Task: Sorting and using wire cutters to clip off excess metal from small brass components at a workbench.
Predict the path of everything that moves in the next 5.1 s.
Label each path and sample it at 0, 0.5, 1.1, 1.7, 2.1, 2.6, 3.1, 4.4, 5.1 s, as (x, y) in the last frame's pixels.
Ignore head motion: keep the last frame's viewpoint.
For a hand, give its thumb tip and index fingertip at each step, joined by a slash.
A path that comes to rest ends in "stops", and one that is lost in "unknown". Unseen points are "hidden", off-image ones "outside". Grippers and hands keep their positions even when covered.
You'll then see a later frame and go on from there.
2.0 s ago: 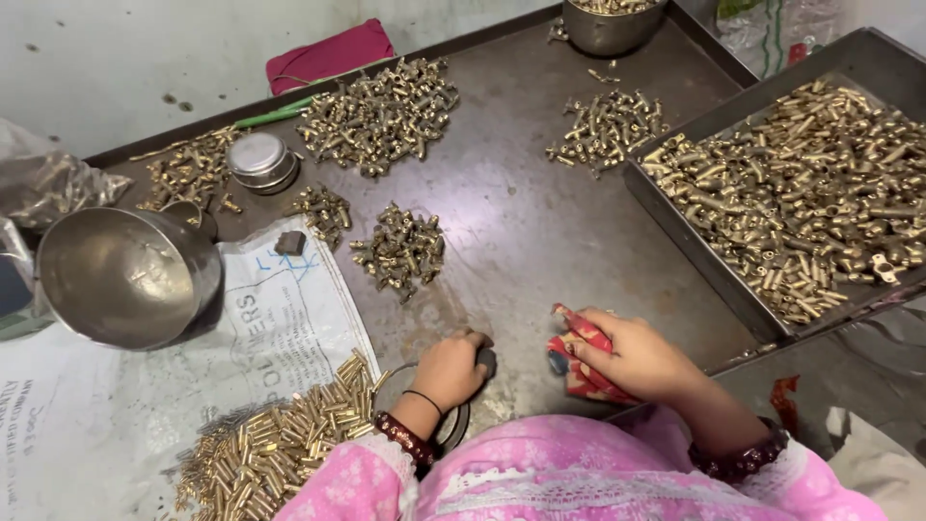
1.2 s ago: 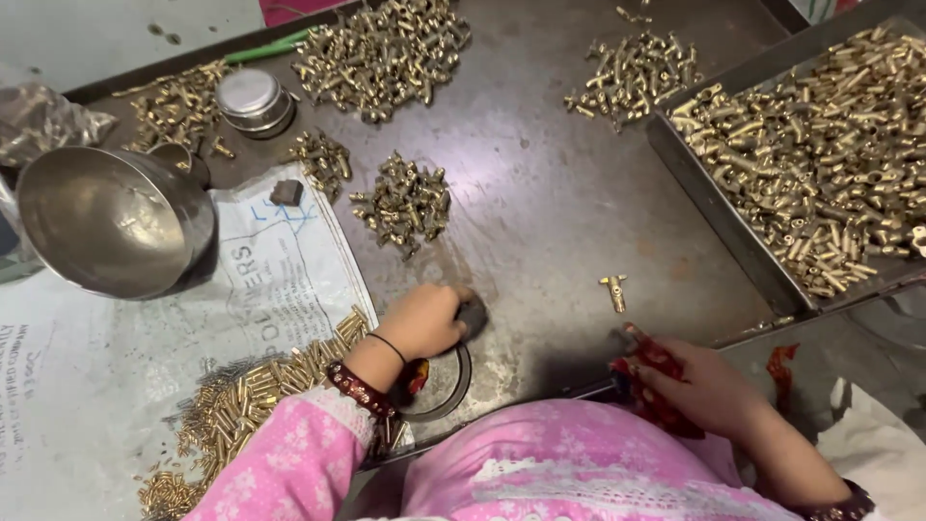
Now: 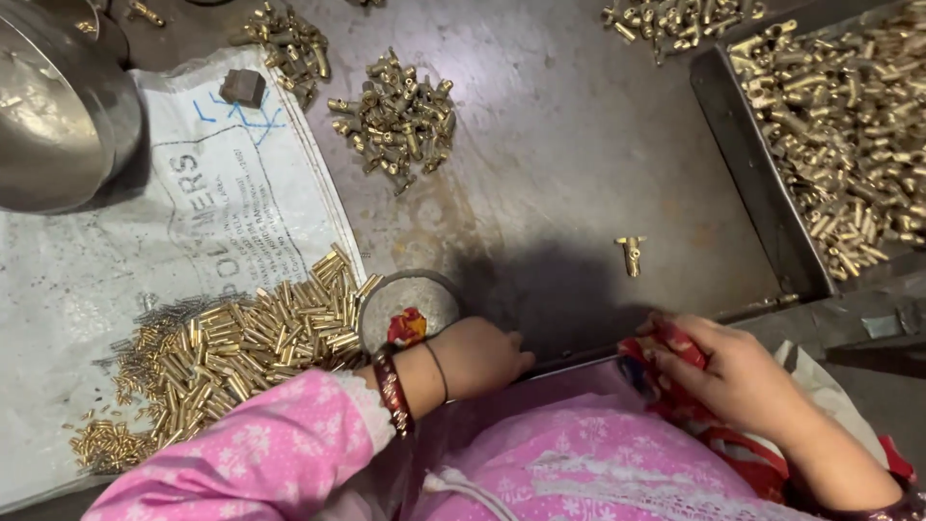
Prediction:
red patterned cloth: (671, 368) (656, 312) (778, 185) (713, 187) (711, 165) (728, 165) (695, 178) (729, 227) (745, 246)
dark grey pad: hidden (527, 335) (587, 285) (684, 203) (654, 171) (689, 173) (605, 184) (648, 252) hidden
left hand: (512, 369)/(513, 366) (517, 362)/(530, 354) (650, 253)/(676, 202) (685, 199)/(690, 185) (653, 188)/(665, 155) (685, 177)/(693, 140) (618, 178)/(625, 146) (640, 261)/(650, 205) (410, 139)/(390, 116)
right hand: (656, 356)/(656, 332) (650, 306)/(632, 291) (779, 175)/(779, 147) (694, 167)/(676, 170) (690, 158)/(687, 152) (714, 145)/(707, 140) (681, 160)/(650, 153) (702, 201)/(690, 186) (734, 236)/(716, 223)

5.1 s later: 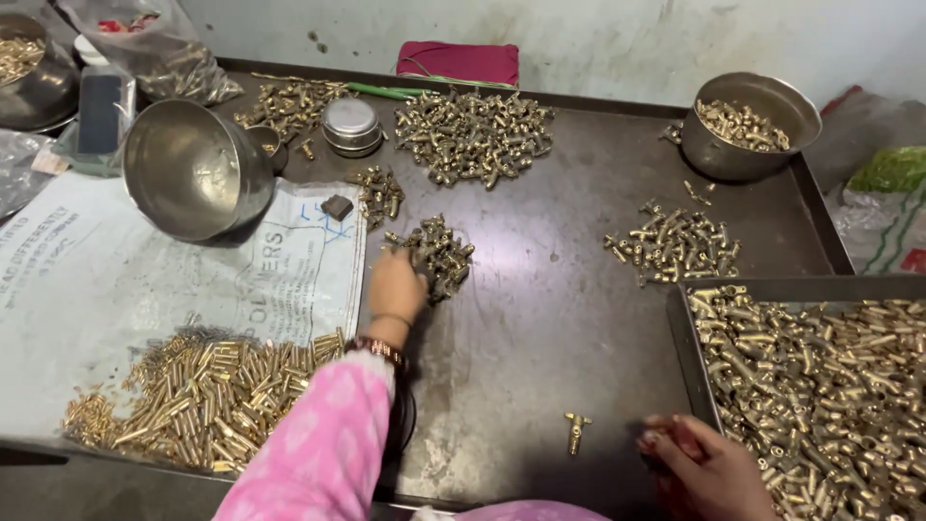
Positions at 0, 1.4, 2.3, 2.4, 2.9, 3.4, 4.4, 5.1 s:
red patterned cloth: (668, 454) outside (819, 519) (823, 518) outside outside (735, 261) (648, 254)
dark grey pad: hidden (493, 420) (611, 470) (620, 452) (642, 369) (661, 301) (671, 224) (630, 231)
T-shaped brass fitting: (576, 430) (504, 405) (620, 458) (630, 446) hidden hidden hidden hidden
small heap of brass fittings: (674, 243) (674, 243) (674, 243) (674, 243) (674, 243) (674, 243) (683, 272) (619, 287)
left hand: (419, 275)/(411, 256) (480, 425)/(493, 398) (609, 467)/(623, 451) (619, 458)/(633, 443) (765, 456)/(796, 437) (656, 310)/(665, 278) (659, 228)/(668, 184) (630, 233)/(645, 213)
right hand: (658, 440)/(647, 425) outside/(689, 498) (813, 520)/(845, 493) outside/(857, 498) (872, 520)/(878, 496) outside/(855, 500) (728, 257)/(750, 241) (648, 256)/(655, 229)

